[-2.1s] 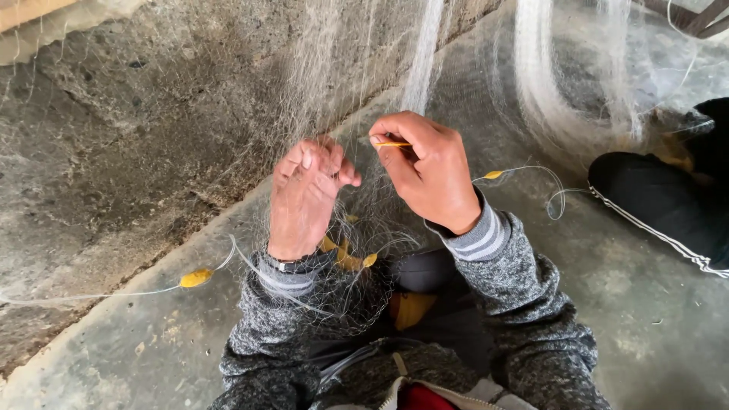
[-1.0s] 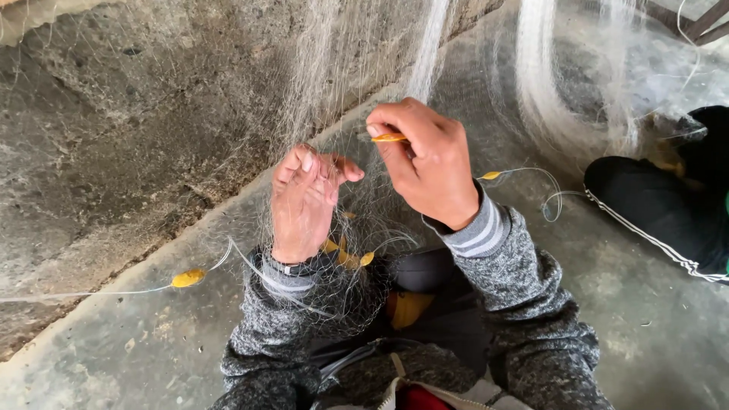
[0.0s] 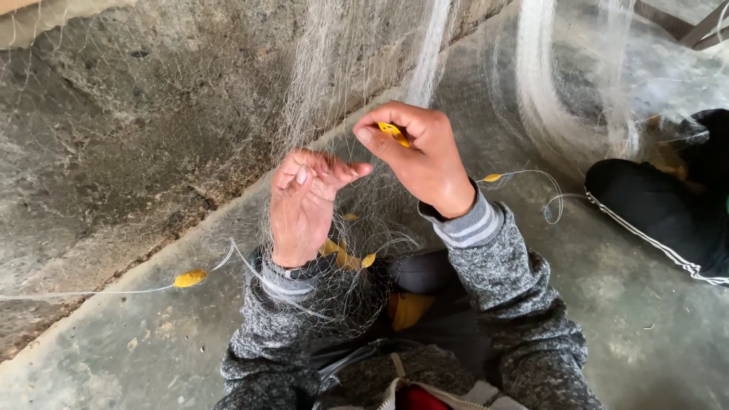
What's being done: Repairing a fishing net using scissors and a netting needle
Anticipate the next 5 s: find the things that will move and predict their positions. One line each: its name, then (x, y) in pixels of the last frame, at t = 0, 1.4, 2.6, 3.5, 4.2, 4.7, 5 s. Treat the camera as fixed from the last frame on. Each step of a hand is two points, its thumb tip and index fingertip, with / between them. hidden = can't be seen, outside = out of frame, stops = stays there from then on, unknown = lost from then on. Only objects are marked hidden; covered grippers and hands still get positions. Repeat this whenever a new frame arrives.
yellow netting needle: (395, 134) (291, 271) (454, 167) (502, 209) (528, 210) (504, 198) (479, 187)
white mesh fishing net with yellow floats: (344, 196) (363, 191) (359, 176) (424, 193) (444, 189) (432, 188) (400, 188)
left hand: (306, 169)/(326, 171) (319, 171)/(326, 182) (320, 177)/(348, 124) (391, 126)/(414, 126) (460, 140)/(450, 124) (299, 134)/(450, 76) (276, 164)/(383, 113)
right hand: (358, 132)/(353, 127) (314, 273)/(299, 267) (457, 152)/(438, 168) (517, 201)/(497, 225) (550, 201)/(527, 221) (516, 179)/(496, 199) (482, 168)/(466, 185)

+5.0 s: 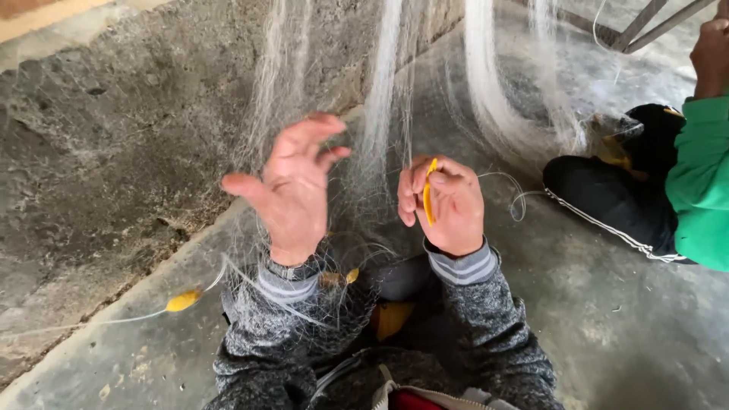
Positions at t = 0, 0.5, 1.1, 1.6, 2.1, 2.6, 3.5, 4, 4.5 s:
yellow netting needle: (427, 191) (418, 187) (418, 186) (396, 252) (343, 237) (371, 153) (366, 164) (331, 170) (387, 210)
white mesh fishing net with yellow floats: (353, 199) (349, 208) (343, 205) (347, 204) (331, 175) (338, 202) (331, 206) (332, 208) (337, 206)
left hand: (232, 187)/(329, 133) (218, 183)/(331, 193) (221, 200)/(329, 190) (257, 194)/(361, 199) (319, 197)/(333, 204) (325, 189)/(336, 190) (317, 176)/(327, 180) stops
right hand: (428, 175)/(415, 191) (413, 173)/(405, 185) (414, 170)/(401, 184) (399, 252)/(375, 250) (348, 243)/(324, 235) (393, 158)/(368, 146) (364, 161)/(360, 137) (347, 166)/(336, 171) (403, 214)/(389, 206)

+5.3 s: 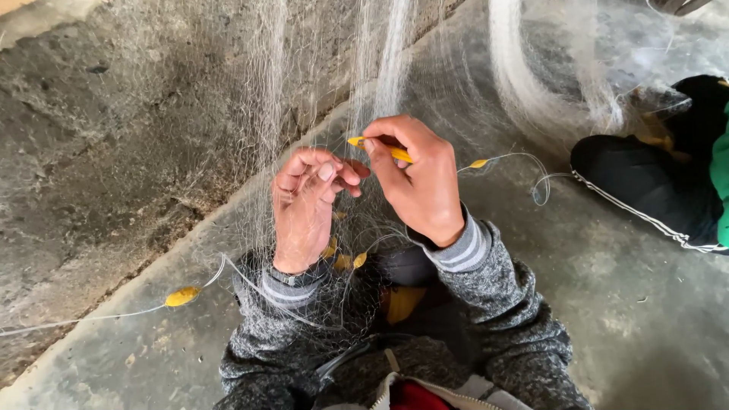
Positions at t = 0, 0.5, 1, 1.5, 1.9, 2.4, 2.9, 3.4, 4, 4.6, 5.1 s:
yellow netting needle: (385, 149) (378, 151) (366, 149) (341, 142) (365, 143) (386, 125) (360, 145) (380, 132) (368, 98) (386, 102) (368, 86)
white mesh fishing net with yellow floats: (344, 203) (342, 205) (336, 207) (324, 208) (318, 208) (318, 204) (315, 204) (312, 205) (309, 203) (317, 202) (322, 201)
left hand: (329, 168)/(337, 168) (323, 166)/(333, 165) (316, 165)/(324, 165) (310, 163)/(319, 161) (297, 160)/(306, 166) (296, 164)/(306, 172) (290, 165)/(298, 175) (284, 165)/(292, 176) (274, 172)/(284, 178) (280, 169)/(288, 177) (287, 174)/(289, 180)
right hand: (369, 142)/(366, 135) (364, 142)/(360, 136) (354, 150)/(353, 124) (338, 144)/(320, 124) (373, 128)/(375, 133) (367, 120)/(349, 121) (344, 148)/(333, 142) (369, 130)/(348, 132) (357, 86)/(342, 89) (358, 95)/(353, 77) (359, 89)/(342, 80)

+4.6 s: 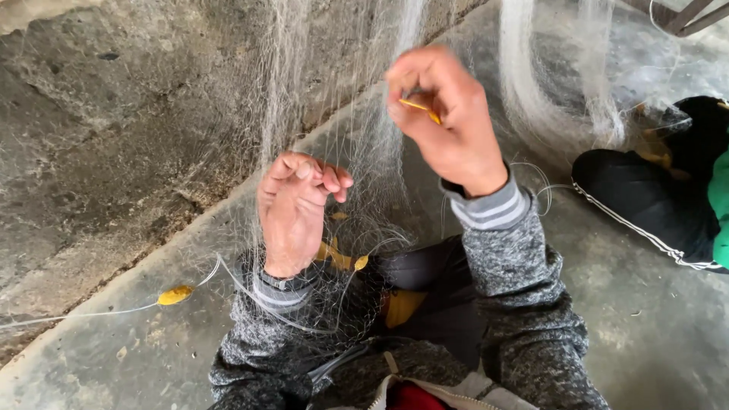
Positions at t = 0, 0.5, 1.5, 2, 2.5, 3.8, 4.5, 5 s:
yellow netting needle: (421, 108) (401, 91) (390, 96) (323, 230) (317, 258) (396, 129) stops
white mesh fishing net with yellow floats: (344, 205) (346, 204) (353, 206) (345, 162) (356, 159) (359, 197) stops
left hand: (307, 169)/(315, 178) (313, 175)/(315, 181) (325, 172)/(330, 180) (311, 167)/(322, 176) (345, 181)/(357, 178) (335, 159)/(348, 158) (331, 161)/(343, 162) (337, 169)/(343, 163)
right hand: (392, 100)/(391, 82) (390, 93)/(375, 83) (376, 101)/(361, 91) (303, 275)/(303, 264) (328, 252)/(319, 245) (384, 121)/(377, 106) stops

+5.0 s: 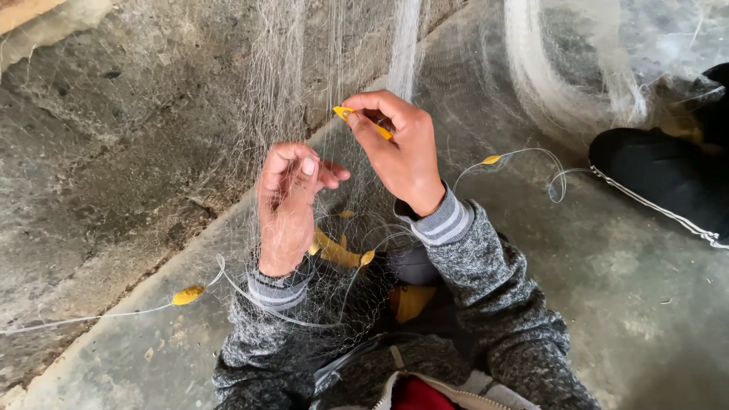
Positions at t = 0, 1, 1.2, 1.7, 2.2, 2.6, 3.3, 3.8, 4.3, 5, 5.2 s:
yellow netting needle: (367, 122) (371, 133) (381, 136) (379, 141) (378, 139) (378, 142) (293, 268) (295, 271) (369, 128) (358, 128) (354, 125)
left hand: (310, 167)/(316, 160) (278, 156)/(298, 171) (277, 154)/(290, 167) (244, 157)/(267, 168) (250, 167)/(270, 163) (243, 173)/(276, 178) (281, 163)/(303, 176) (302, 176)/(313, 186) (290, 168)/(301, 171) stops
right hand: (350, 115)/(342, 102) (377, 121)/(363, 116) (384, 128)/(374, 120) (379, 133)/(370, 129) (380, 134)/(371, 134) (380, 142)/(372, 144) (313, 264)/(300, 263) (315, 266)/(295, 266) (359, 121)/(356, 111) (348, 121)/(339, 110) (343, 121)/(337, 109)

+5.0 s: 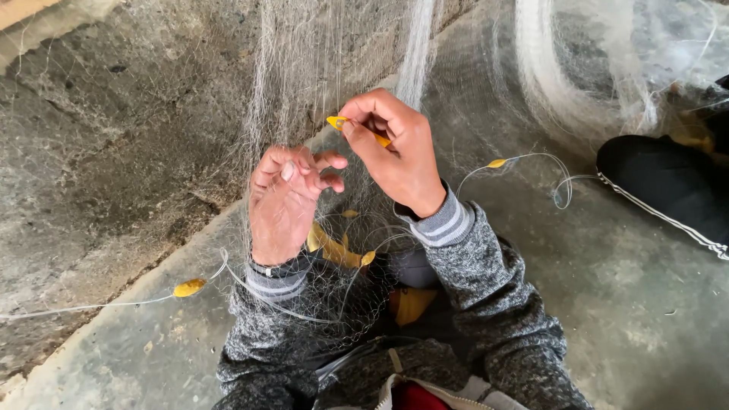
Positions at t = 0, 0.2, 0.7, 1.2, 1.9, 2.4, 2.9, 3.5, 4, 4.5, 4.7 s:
yellow netting needle: (362, 131) (357, 129) (361, 135) (354, 132) (397, 183) (394, 186) (390, 232) (398, 241) (431, 225) (472, 176) (451, 96)
left hand: (294, 169)/(303, 172) (296, 169)/(304, 174) (286, 164)/(297, 167) (295, 162)/(304, 164) (279, 164)/(298, 167) (283, 163)/(284, 177) (282, 163)/(292, 179) (284, 162)/(294, 181) (284, 156)/(303, 173) (295, 161)/(307, 175) (304, 165)/(312, 176)
right hand: (352, 124)/(343, 113) (347, 124)/(341, 112) (346, 128)/(341, 118) (343, 132)/(336, 96) (396, 180)/(396, 179) (375, 187)/(369, 179) (379, 227)/(355, 210) (392, 230)/(366, 218) (419, 213)/(397, 205) (435, 170)/(414, 190) (410, 92)/(405, 104)

